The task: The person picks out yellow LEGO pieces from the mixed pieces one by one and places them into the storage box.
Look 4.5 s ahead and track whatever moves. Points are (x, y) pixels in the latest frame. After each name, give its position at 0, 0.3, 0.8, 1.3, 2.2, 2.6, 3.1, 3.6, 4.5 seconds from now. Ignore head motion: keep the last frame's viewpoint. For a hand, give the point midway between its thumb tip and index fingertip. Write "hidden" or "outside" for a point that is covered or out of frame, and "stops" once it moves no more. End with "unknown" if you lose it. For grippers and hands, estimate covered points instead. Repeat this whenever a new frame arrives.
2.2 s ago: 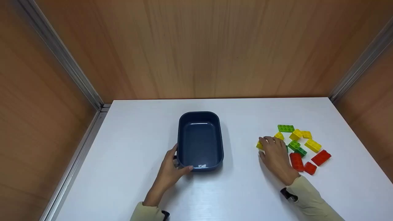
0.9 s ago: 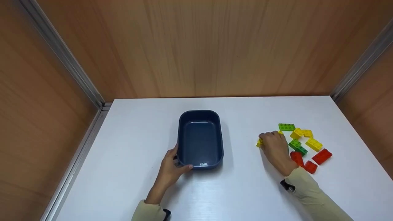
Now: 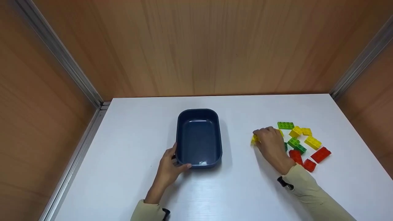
small yellow LEGO brick: (255, 140) (251, 138) (246, 136) (238, 136) (221, 137) (211, 141) (204, 144) (200, 145) (195, 149)
right hand: (252, 139) (249, 136) (243, 135) (234, 134) (217, 136) (207, 140) (200, 143) (195, 144) (190, 147)

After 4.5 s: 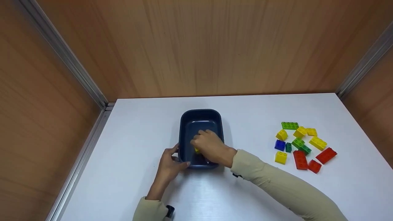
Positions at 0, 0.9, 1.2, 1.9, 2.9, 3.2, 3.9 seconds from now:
right hand: (193, 147) (188, 152) (188, 154) (191, 151) (233, 142) (242, 140) (263, 145)

